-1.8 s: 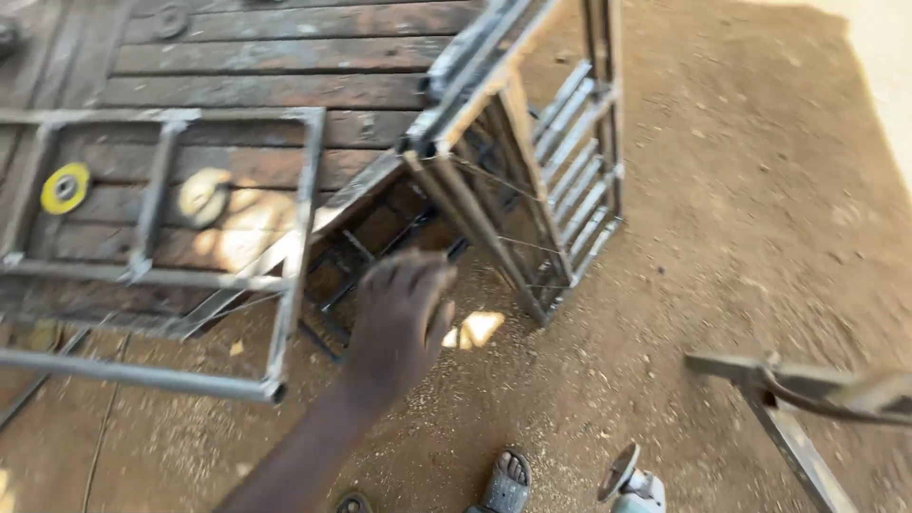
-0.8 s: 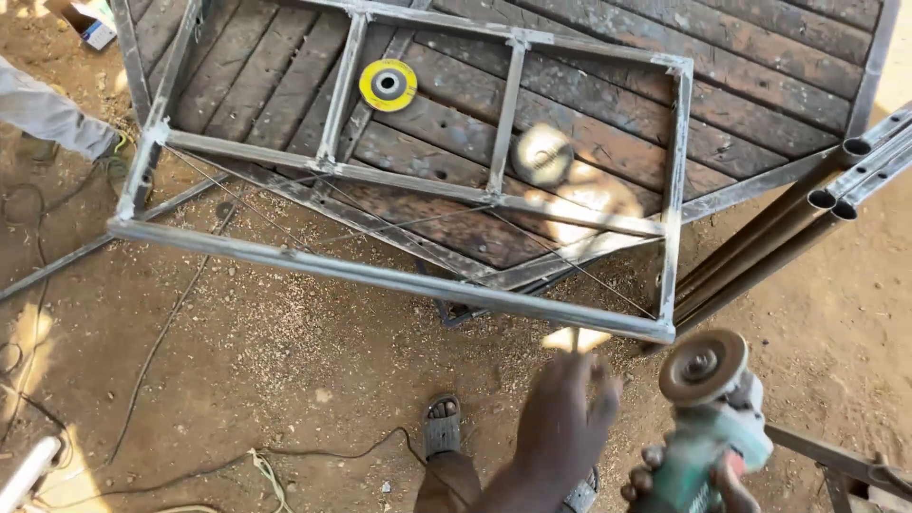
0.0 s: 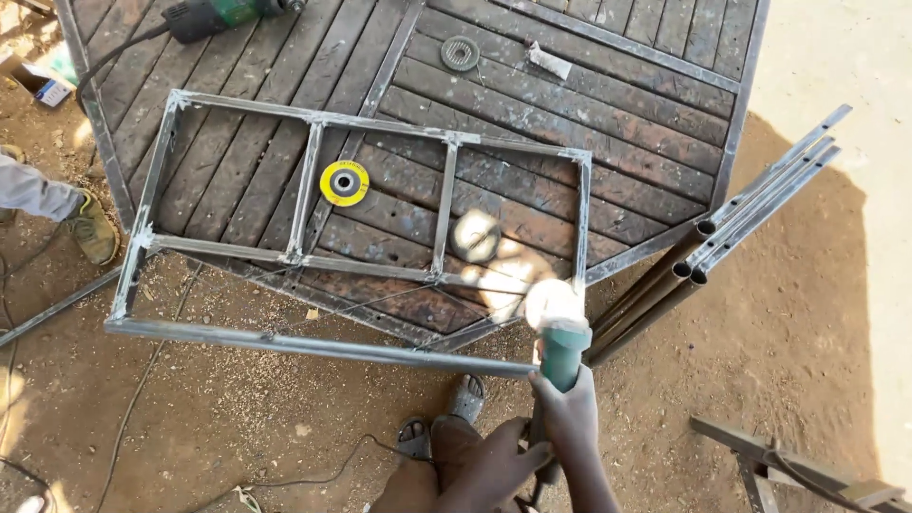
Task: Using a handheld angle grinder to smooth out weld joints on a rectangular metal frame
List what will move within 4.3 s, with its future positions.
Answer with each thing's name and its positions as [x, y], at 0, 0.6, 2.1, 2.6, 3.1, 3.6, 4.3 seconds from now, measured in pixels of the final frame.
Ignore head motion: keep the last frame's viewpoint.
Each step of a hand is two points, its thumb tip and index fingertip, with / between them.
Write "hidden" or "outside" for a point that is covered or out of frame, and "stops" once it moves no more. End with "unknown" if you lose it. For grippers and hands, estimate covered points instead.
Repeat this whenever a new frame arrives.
green angle grinder with reddish disc: [561, 356] [507, 330] [399, 303] [285, 305] [272, 309] [246, 298] [108, 274]
rectangular welded metal frame: [366, 242] [366, 242] [371, 249] [360, 246] [335, 238] [247, 219] [220, 227]
left hand: [552, 445]/[543, 438] [487, 397]/[479, 382] [144, 349]/[103, 342] [124, 349]/[118, 340] [113, 346]/[129, 335] [137, 342]/[154, 349] [104, 298]/[155, 326]
right hand: [532, 374]/[556, 370] [485, 360]/[507, 354] [373, 336]/[403, 330] [265, 342]/[304, 323] [237, 340]/[286, 331] [210, 331]/[263, 319] [79, 301]/[116, 304]

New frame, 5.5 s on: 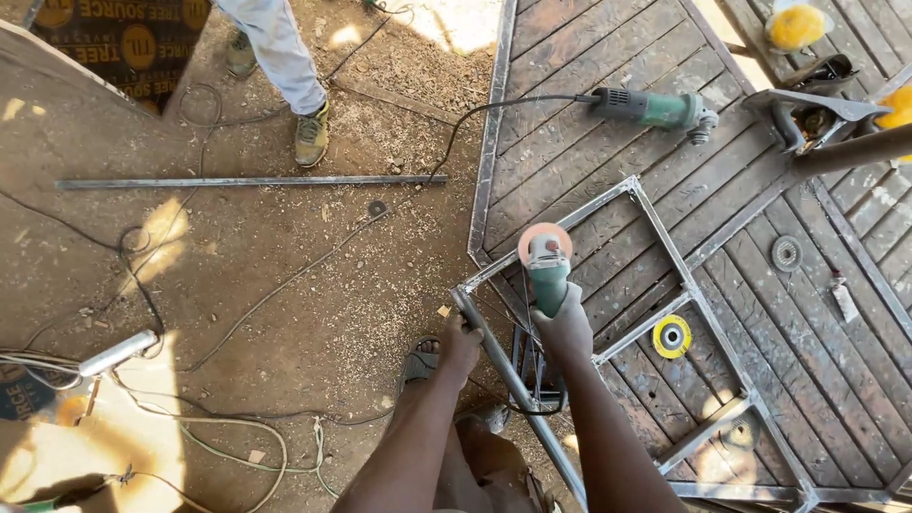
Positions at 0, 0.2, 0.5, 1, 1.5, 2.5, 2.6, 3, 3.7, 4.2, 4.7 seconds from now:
green angle grinder with reddish disc: [549, 281] [546, 285] [540, 299] [515, 297] [506, 303] [499, 309] [500, 307] [556, 327] [598, 417] outside outside
rectangular welded metal frame: [638, 378] [638, 378] [632, 377] [635, 381] [639, 381] [638, 382] [638, 381] [639, 381] [641, 403] [651, 411] [656, 419]
left hand: [487, 330]/[470, 315] [481, 332]/[462, 316] [475, 329]/[458, 318] [486, 335]/[473, 322] [476, 330]/[471, 327] [477, 336]/[475, 323] [474, 337]/[471, 324] [480, 336]/[469, 323] [516, 397]/[509, 391] [573, 478]/[571, 455] [589, 506]/[582, 485]
right hand: [530, 310]/[560, 291] [525, 313]/[557, 296] [519, 327]/[549, 315] [502, 334]/[527, 310] [496, 343]/[520, 317] [498, 349]/[515, 317] [499, 346]/[516, 315] [533, 354]/[561, 350] [569, 434]/[582, 442] outside outside

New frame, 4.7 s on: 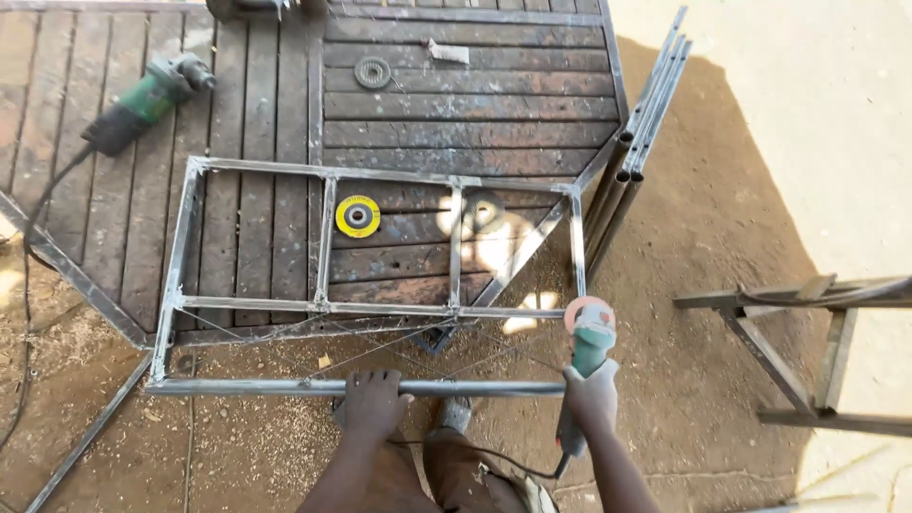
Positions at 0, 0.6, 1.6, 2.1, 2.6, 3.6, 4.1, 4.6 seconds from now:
green angle grinder with reddish disc: [589, 349] [601, 336] [547, 195] [488, 206] [503, 200] [369, 194] [412, 198] [183, 223]
rectangular welded metal frame: [382, 285] [379, 303] [370, 292] [370, 292] [370, 292] [370, 292] [367, 297] [363, 294]
left hand: [410, 394]/[399, 385] [426, 402]/[411, 387] [299, 353]/[272, 377] [268, 312]/[251, 335] [320, 349]/[298, 374] [260, 355]/[240, 387] [152, 385]/[128, 385] [153, 404]/[154, 400]
right hand: [566, 366]/[594, 371] [578, 350]/[600, 359] [517, 218]/[542, 212] [500, 222]/[500, 224] [502, 213]/[525, 217] [359, 233]/[378, 214] [390, 215]/[423, 214] [187, 263]/[204, 237]

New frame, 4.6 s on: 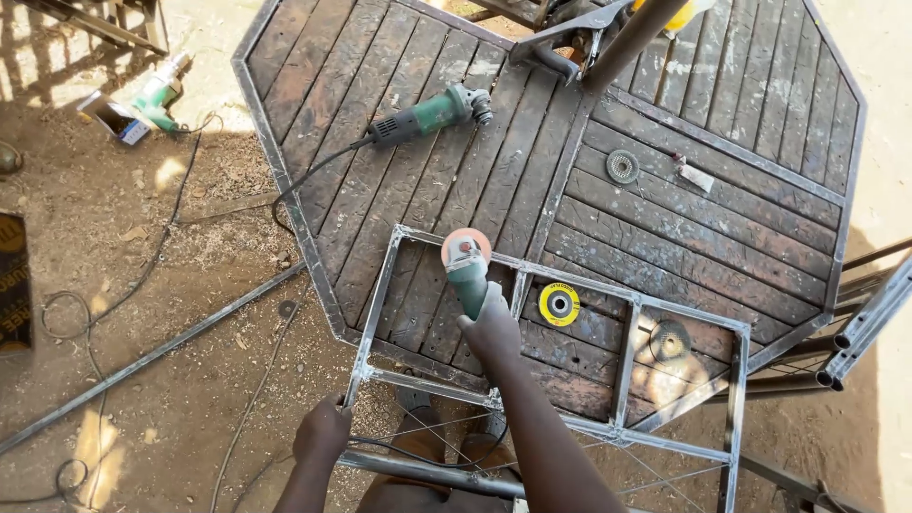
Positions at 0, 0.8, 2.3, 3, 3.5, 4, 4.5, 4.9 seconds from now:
green angle grinder with reddish disc: [469, 281] [554, 296] [434, 238] [422, 250] [413, 246] [412, 245] [406, 256] [413, 268]
right hand: [459, 319]/[481, 301] [527, 315]/[557, 316] [425, 272]/[449, 255] [412, 290]/[437, 262] [405, 283]/[430, 254] [397, 281]/[426, 258] [403, 297]/[422, 267] [418, 313]/[429, 280]

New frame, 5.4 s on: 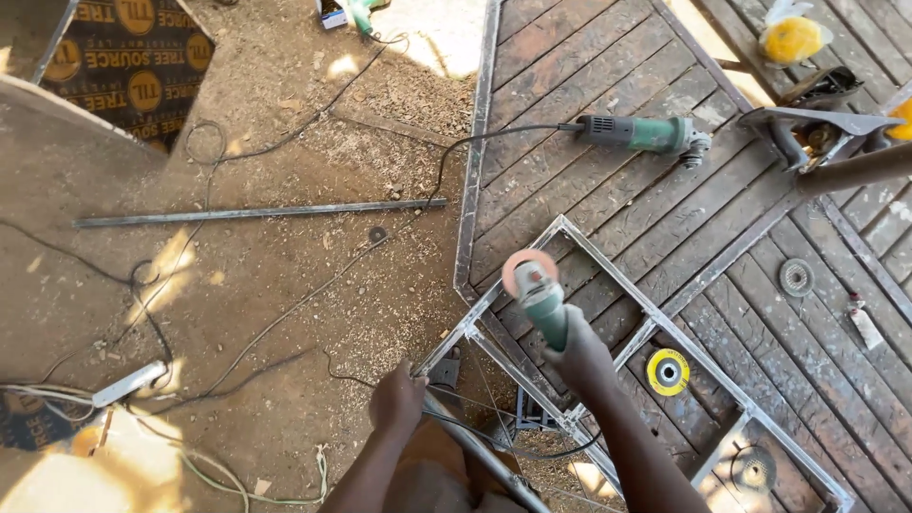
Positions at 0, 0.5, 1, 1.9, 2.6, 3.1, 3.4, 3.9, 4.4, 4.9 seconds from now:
green angle grinder with reddish disc: [544, 306] [513, 328] [468, 386] [462, 386] [457, 389] [461, 385] [464, 398] [488, 371] [546, 428] outside
rectangular welded metal frame: [637, 427] [632, 433] [626, 449] [627, 441] [629, 440] [629, 438] [631, 438] [628, 439] [631, 433] [632, 442]
left hand: [424, 377]/[406, 361] [401, 394]/[408, 383] [396, 406]/[400, 383] [431, 396]/[433, 387] [439, 396]/[437, 388] [429, 403]/[431, 394] [427, 405]/[433, 398] [428, 418]/[430, 398] [437, 424]/[447, 418] [470, 438]/[457, 436]
right hand: [541, 353]/[557, 320] [516, 375]/[532, 332] [481, 435]/[490, 387] [478, 434]/[482, 387] [480, 435]/[479, 383] [483, 429]/[483, 378] [488, 440]/[481, 385] [493, 420]/[508, 378] [556, 478]/[565, 451] outside

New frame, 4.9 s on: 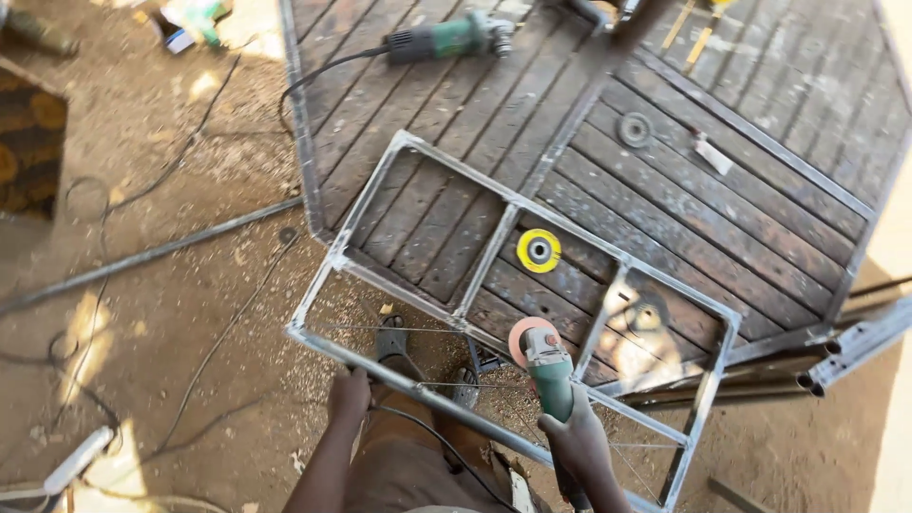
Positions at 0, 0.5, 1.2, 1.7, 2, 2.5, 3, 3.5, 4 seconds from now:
green angle grinder with reddish disc: [550, 375] [631, 311] [410, 166] [499, 197] [625, 276] [750, 355] [786, 367] [785, 485] [610, 432]
rectangular welded metal frame: [520, 325] [515, 325] [510, 313] [515, 321] [513, 330] [506, 338] [524, 336] [526, 335] [504, 320]
left hand: [359, 367]/[354, 374] [388, 384]/[383, 395] [353, 337]/[350, 346] [337, 335]/[332, 321] [339, 333]/[330, 324] [377, 357]/[362, 334] [473, 426]/[481, 380] [467, 409]/[478, 385] [420, 388]/[439, 356]
right hand: [540, 419]/[560, 400] [602, 332]/[609, 338] [392, 193]/[419, 187] [483, 221]/[504, 220] [599, 290]/[618, 303] [704, 378]/[709, 374] [748, 387]/[756, 361] [755, 511]/[767, 498] [618, 480]/[625, 437]

